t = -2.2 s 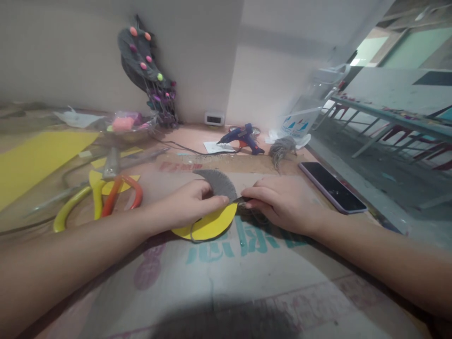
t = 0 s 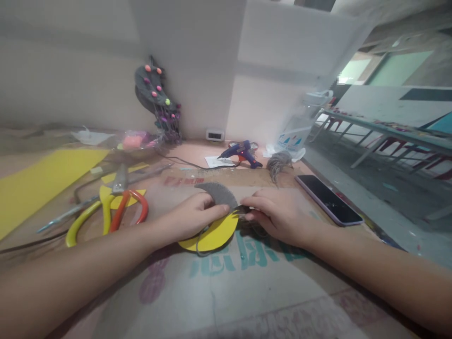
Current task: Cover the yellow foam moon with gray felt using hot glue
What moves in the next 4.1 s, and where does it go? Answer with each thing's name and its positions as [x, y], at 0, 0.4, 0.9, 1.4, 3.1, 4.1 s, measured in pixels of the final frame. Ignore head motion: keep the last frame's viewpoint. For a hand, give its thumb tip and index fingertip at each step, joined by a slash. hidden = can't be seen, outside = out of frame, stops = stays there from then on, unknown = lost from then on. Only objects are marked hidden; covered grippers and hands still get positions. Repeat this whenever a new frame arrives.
yellow foam moon partly covered in gray: [220, 219] [211, 196] [202, 185] hidden [211, 189] [216, 194]
small pink thread snips: [244, 210] [247, 183] [255, 184] stops
gray yarn strand: [250, 230] [250, 230] [249, 221] [243, 188] stops
left hand: [232, 207]/[227, 216] [219, 182]/[206, 198] [208, 172]/[197, 192] unknown
right hand: [249, 211]/[243, 205] [252, 184]/[245, 176] [246, 206]/[251, 223] [260, 224]/[285, 241] [259, 177]/[256, 180] unknown

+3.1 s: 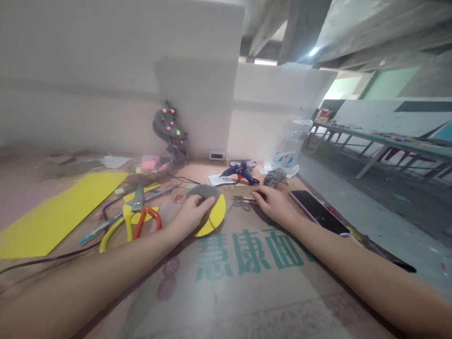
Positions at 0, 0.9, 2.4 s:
blue hot glue gun: [239, 171] hidden [250, 212]

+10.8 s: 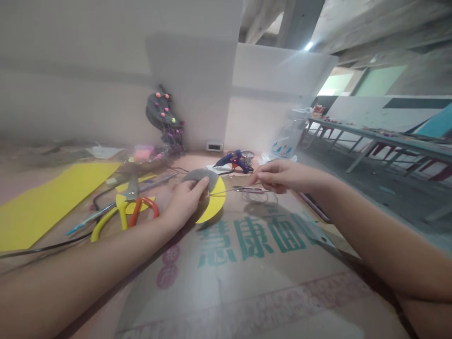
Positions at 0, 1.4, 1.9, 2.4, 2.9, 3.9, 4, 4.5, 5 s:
yellow foam moon partly covered in gray: [213, 192] [220, 205] [223, 208] stops
gray yarn strand: [253, 190] [238, 198] [239, 197] [239, 197] [241, 195] [278, 199] [279, 200] [278, 199] [244, 194]
left hand: [207, 178]/[204, 195] [221, 192]/[212, 208] [224, 197]/[214, 211] [225, 200]/[216, 214] [226, 197]/[215, 212] [228, 199]/[220, 213] [228, 199]/[220, 213] [228, 200]/[223, 212] [226, 197]/[219, 210]
right hand: [258, 177]/[253, 186] [237, 194]/[237, 197] [238, 193]/[237, 196] [238, 192]/[237, 195] [242, 182]/[236, 189] [237, 188]/[232, 196] stops

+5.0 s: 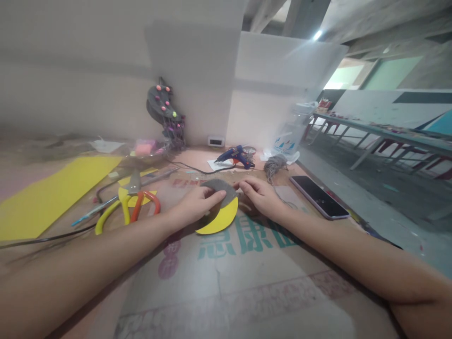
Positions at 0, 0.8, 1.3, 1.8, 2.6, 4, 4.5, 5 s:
small pink thread snips: hidden hidden hidden [248, 185] [247, 180] [243, 203] stops
gray yarn strand: [244, 189] [238, 192] [239, 191] [242, 180] hidden hidden hidden hidden
right hand: [240, 183]/[235, 189] [234, 191]/[233, 193] [237, 184]/[232, 190] [251, 170]/[243, 172] [248, 182]/[247, 186] [240, 209]/[241, 200] stops

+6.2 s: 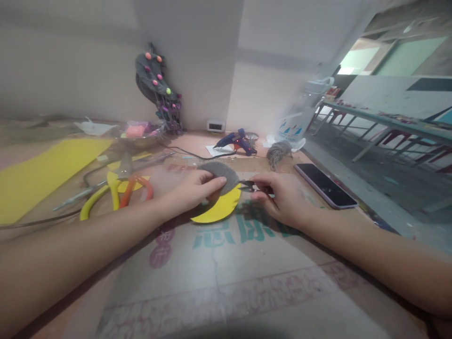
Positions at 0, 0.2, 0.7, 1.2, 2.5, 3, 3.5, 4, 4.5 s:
small pink thread snips: [254, 186] [258, 180] [249, 191] [243, 195] [258, 184] [255, 194] [267, 169] [250, 189] [250, 189]
left hand: [227, 180]/[215, 196] [225, 181]/[213, 196] [227, 181]/[214, 198] [228, 184]/[218, 201] [228, 182]/[214, 199] [228, 184]/[218, 193] [224, 176]/[212, 185] [228, 178]/[216, 187] [229, 181]/[222, 184]
right hand: [251, 195]/[250, 184] [255, 185]/[254, 178] [246, 200]/[245, 190] [242, 201]/[242, 193] [247, 187]/[240, 182] [251, 199]/[245, 199] [262, 174]/[258, 162] [252, 174]/[246, 159] [239, 146]/[241, 142]

